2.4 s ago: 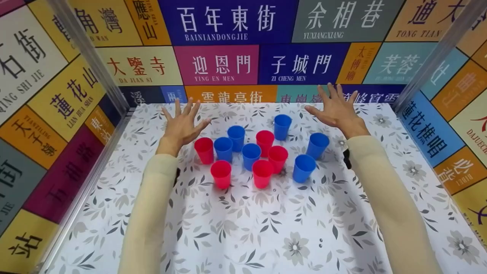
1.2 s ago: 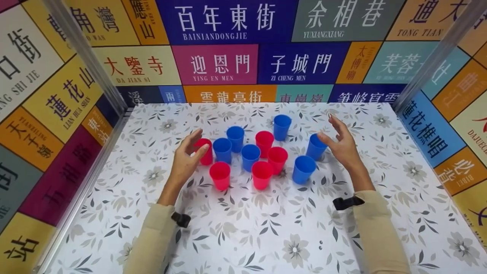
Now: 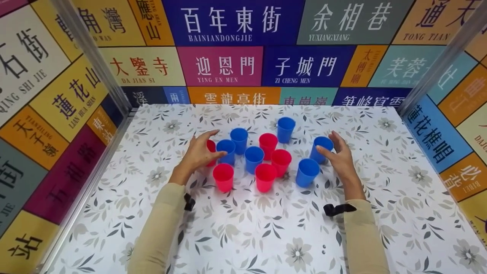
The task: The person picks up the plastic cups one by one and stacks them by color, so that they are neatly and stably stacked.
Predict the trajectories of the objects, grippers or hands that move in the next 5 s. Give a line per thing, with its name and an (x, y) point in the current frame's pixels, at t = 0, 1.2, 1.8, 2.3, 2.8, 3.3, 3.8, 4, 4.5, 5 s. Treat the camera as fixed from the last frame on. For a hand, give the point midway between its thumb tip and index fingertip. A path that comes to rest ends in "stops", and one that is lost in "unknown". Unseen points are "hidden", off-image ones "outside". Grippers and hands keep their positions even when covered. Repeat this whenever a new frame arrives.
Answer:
blue plastic cup: (226, 151) (226, 151) (225, 145) (230, 135) (237, 131) (253, 127) (278, 122) (286, 124) (306, 124) (317, 129)
left hand: (228, 138) (233, 144) (234, 137) (238, 127) (245, 121) (262, 117) (287, 114) (295, 114) (315, 115) (326, 119)

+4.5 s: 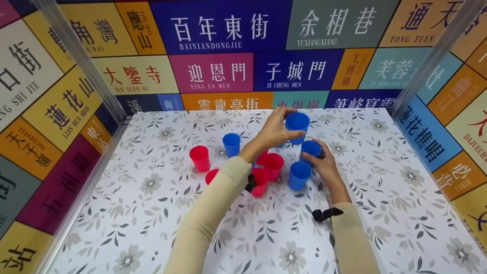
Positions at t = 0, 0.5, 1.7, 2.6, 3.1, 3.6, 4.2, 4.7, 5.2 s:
blue plastic cup: (297, 127) (308, 133) (312, 148) stops
left hand: (305, 118) (316, 123) (319, 134) (300, 128) (270, 121) (251, 123) (237, 128) (234, 133) (236, 135)

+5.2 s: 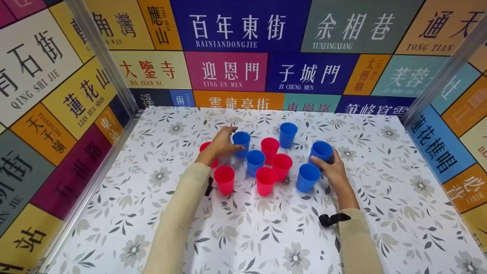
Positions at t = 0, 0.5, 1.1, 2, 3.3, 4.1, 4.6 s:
blue plastic cup: (241, 143) (242, 143) (246, 139) (265, 131) (304, 125) (322, 135) (323, 148)
left hand: (246, 134) (249, 136) (253, 131) (272, 125) (312, 117) (331, 128) (331, 131)

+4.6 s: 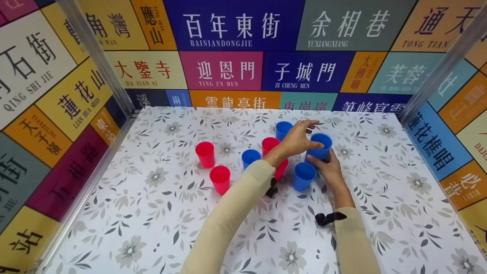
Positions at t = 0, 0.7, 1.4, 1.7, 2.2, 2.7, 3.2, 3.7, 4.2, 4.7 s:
blue plastic cup: (250, 158) (250, 158) (250, 158) (250, 158) (250, 158) (250, 158) (250, 158) (249, 161) (251, 154) (259, 146)
left hand: (326, 130) (300, 124) (279, 128) (270, 132) (261, 142) (258, 152) (257, 153) (258, 154) (259, 148) (266, 138)

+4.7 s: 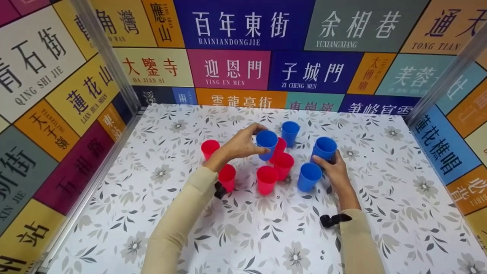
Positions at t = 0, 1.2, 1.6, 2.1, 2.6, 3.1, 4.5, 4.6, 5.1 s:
blue plastic cup: (266, 145) (308, 129) (319, 124) (325, 129) (326, 145) stops
left hand: (273, 138) (316, 119) (327, 114) (333, 119) (338, 123) (332, 122) (314, 156) stops

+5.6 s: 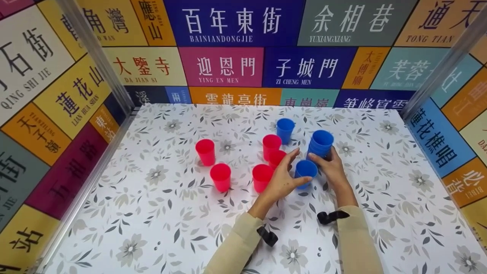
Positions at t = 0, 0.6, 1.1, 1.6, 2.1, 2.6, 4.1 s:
blue plastic cup: (305, 173) (305, 173) (306, 173) (306, 173) (307, 174) (308, 174) (318, 152)
left hand: (310, 158) (312, 163) (310, 164) (311, 165) (313, 167) (315, 167) (325, 143)

